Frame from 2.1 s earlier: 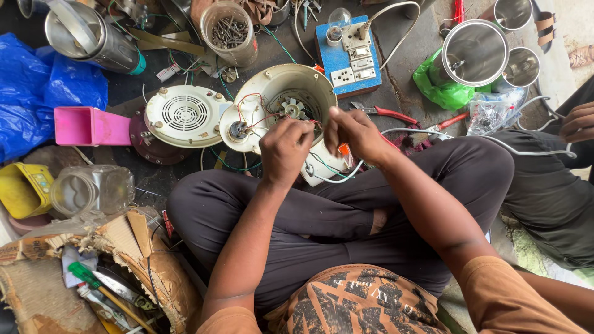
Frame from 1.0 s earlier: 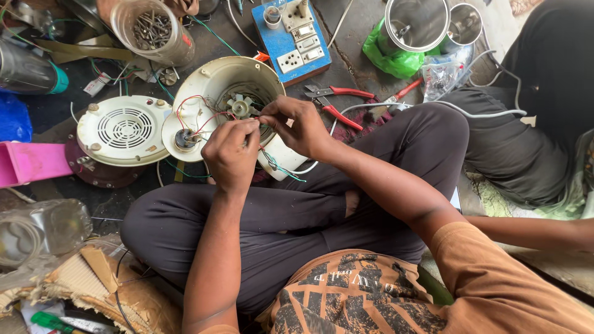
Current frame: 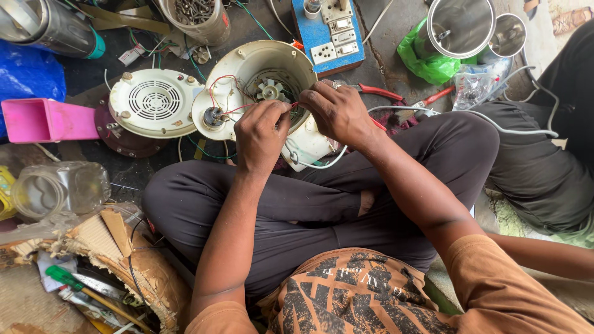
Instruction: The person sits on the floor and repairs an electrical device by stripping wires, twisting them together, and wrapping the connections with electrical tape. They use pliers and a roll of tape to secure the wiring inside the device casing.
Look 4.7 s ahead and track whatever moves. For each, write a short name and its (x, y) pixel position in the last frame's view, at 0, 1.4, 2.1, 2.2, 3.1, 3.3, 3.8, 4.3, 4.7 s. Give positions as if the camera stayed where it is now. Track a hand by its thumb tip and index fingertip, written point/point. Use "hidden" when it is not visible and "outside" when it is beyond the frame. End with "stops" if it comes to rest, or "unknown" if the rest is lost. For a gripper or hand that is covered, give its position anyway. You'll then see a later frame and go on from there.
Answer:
thin red wire: (293, 105) (279, 117) hidden hidden (256, 127) (250, 127) (238, 131) (250, 129) (255, 136)
orange and clear plastic packet: (309, 142) (309, 142) (309, 142) (309, 142) (309, 142) (317, 132) (321, 111) (305, 120) (305, 120)
left hand: (286, 111)/(285, 106) (268, 118)/(263, 124) (270, 119)/(267, 120) (274, 117)/(272, 110) (244, 94)/(237, 98) (241, 97)/(226, 110) (230, 100)/(208, 116) (247, 99)/(229, 105) (262, 111)/(244, 109)
right hand: (304, 107)/(302, 100) (292, 125)/(289, 99) (274, 117)/(292, 118) (273, 120)/(296, 115) (337, 112)/(340, 89) (304, 118)/(293, 101) (307, 97)/(299, 91) (331, 50)/(337, 37) (429, 37)/(436, 45)

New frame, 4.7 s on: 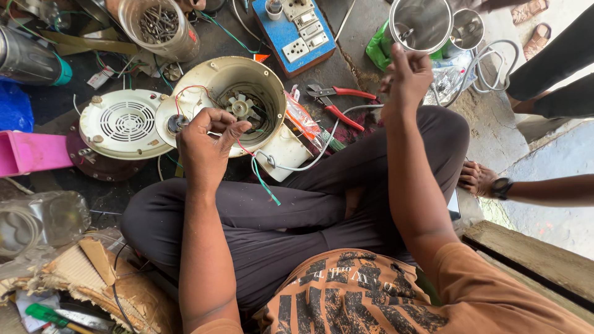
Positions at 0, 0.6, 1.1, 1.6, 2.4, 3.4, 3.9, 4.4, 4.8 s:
red electrical tape roll: hidden hidden (298, 88) (263, 136) (265, 136) (277, 152) (274, 151) (280, 155) (273, 150)
thin red wire: (245, 148) (242, 135) (242, 135) hidden hidden hidden hidden hidden hidden
left hand: (249, 124)/(232, 124) (230, 143)/(224, 113) (228, 113)/(216, 101) (285, 145)/(257, 115) (286, 157)/(260, 113) (299, 169)/(275, 131) (295, 165)/(270, 131) (293, 164)/(280, 138) (286, 159)/(269, 131)
right hand: (397, 42)/(405, 49) (365, 97)/(369, 80) (310, 104)/(315, 88) (289, 135)/(282, 126) (283, 147)/(278, 129) (300, 154)/(294, 145) (306, 146)/(299, 136) (300, 151)/(297, 146) (296, 150)/(292, 140)

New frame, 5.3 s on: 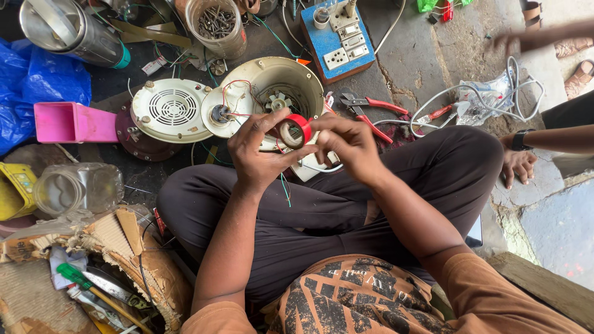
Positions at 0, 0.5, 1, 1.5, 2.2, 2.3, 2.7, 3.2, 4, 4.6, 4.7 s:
red electrical tape roll: (294, 132) (312, 103) (295, 117) (302, 125) (307, 120) (308, 120) (304, 105) (311, 121) (304, 120) (308, 117) (305, 98)
thin red wire: hidden (288, 126) (284, 139) (288, 124) (293, 120) (295, 119) (296, 121) (297, 114) hidden hidden hidden
left hand: (317, 145)/(286, 108) (282, 135)/(277, 125) (291, 128)/(283, 125) (286, 125)/(285, 116) (297, 119)/(289, 121) (296, 119)/(291, 116) (301, 124)/(296, 118) (296, 120)/(295, 112) (292, 116)/(290, 112) (289, 117)/(291, 110) (294, 118)/(294, 115)
right hand: (321, 138)/(310, 132) (312, 120)/(311, 109) (300, 133)/(297, 124) (305, 132)/(314, 110) (309, 130)/(323, 101) (310, 129)/(324, 103) (312, 129)/(320, 84) (314, 127)/(325, 109) (305, 130)/(319, 112) (310, 117)/(323, 101) (317, 123)/(324, 81)

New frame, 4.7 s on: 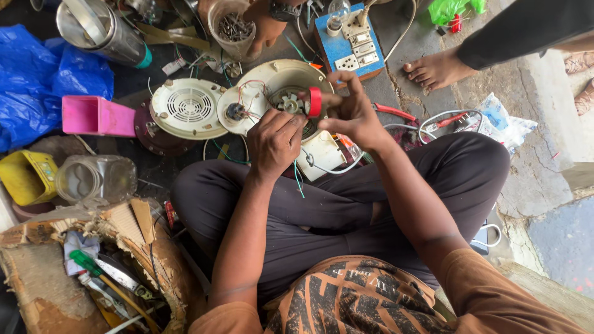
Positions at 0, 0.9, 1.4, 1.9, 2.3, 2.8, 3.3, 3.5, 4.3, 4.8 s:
red electrical tape roll: (314, 102) (309, 114) (297, 99) (296, 99) (296, 99) (291, 227) (312, 194) (319, 182) (345, 140) (335, 129)
thin red wire: hidden hidden hidden hidden hidden (277, 74) (283, 108) (279, 126) (289, 105) (289, 105)
thin green wire: (298, 180) (298, 180) (298, 180) (298, 180) (298, 180) (298, 180) (306, 115) (307, 126) (307, 138) (277, 113)
left hand: (302, 121)/(302, 118) (297, 110)/(295, 107) (289, 106)/(289, 90) (277, 96)/(277, 87) (285, 99)/(290, 88) (273, 79)/(276, 74) (272, 81)/(266, 88) (263, 103)/(252, 91) (299, 145)/(298, 137) (280, 131)/(274, 130)
right hand: (324, 127)/(332, 86) (313, 112)/(324, 106) (301, 106)/(308, 91) (285, 100)/(289, 86) (282, 96)/(297, 96) (266, 226)/(266, 214) (325, 121)/(322, 111) (326, 129)/(326, 121) (328, 148)/(324, 141) (314, 132)/(320, 124)

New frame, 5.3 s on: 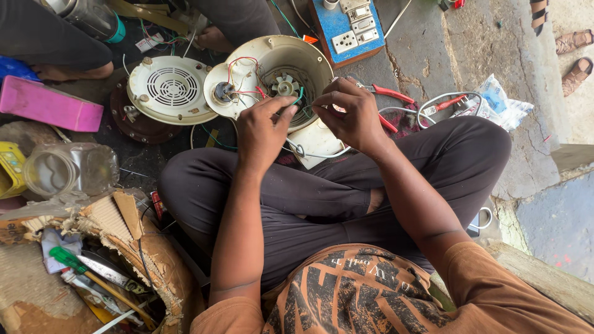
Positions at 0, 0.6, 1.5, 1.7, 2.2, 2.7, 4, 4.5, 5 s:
red electrical tape roll: hidden hidden hidden hidden hidden (339, 114) hidden (324, 122) (331, 121)
thin green wire: (298, 96) (313, 109) (321, 110) (324, 106) (324, 102) (307, 118) (312, 96) (299, 103) (305, 103)
left hand: (294, 109)/(293, 98) (314, 113)/(310, 109) (315, 116)/(311, 115) (317, 116)/(313, 116) (313, 115)/(306, 115) (318, 114)/(309, 119) (305, 102)/(299, 104) (292, 99)/(295, 103) (298, 108)/(298, 103)
right hand: (317, 111)/(318, 105) (324, 114)/(321, 105) (328, 112)/(322, 105) (336, 104)/(333, 101) (331, 113)/(325, 94) (325, 112)/(322, 105) (398, 55)/(400, 53) (303, 130)/(306, 114) (308, 127)/(306, 114)

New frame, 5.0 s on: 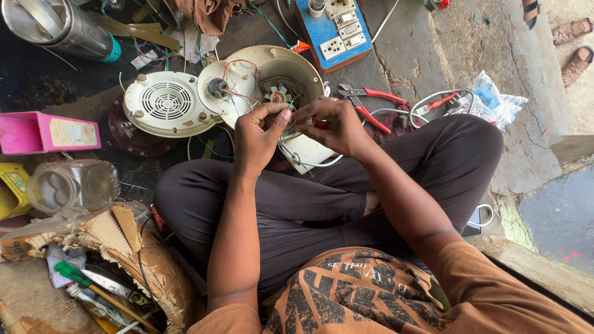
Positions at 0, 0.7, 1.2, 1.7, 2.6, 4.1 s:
thin green wire: (291, 109) (296, 117) (289, 120) (290, 121) hidden (301, 117)
left hand: (288, 113)/(288, 108) (290, 121)/(292, 112) (294, 124)/(292, 115) (296, 124)/(293, 118) (300, 120)/(297, 117) (297, 116)/(294, 111)
right hand: (299, 131)/(296, 118) (307, 119)/(309, 116) (308, 119)/(310, 114) (307, 120)/(311, 113) (312, 114)/(312, 124) (308, 106)/(308, 119)

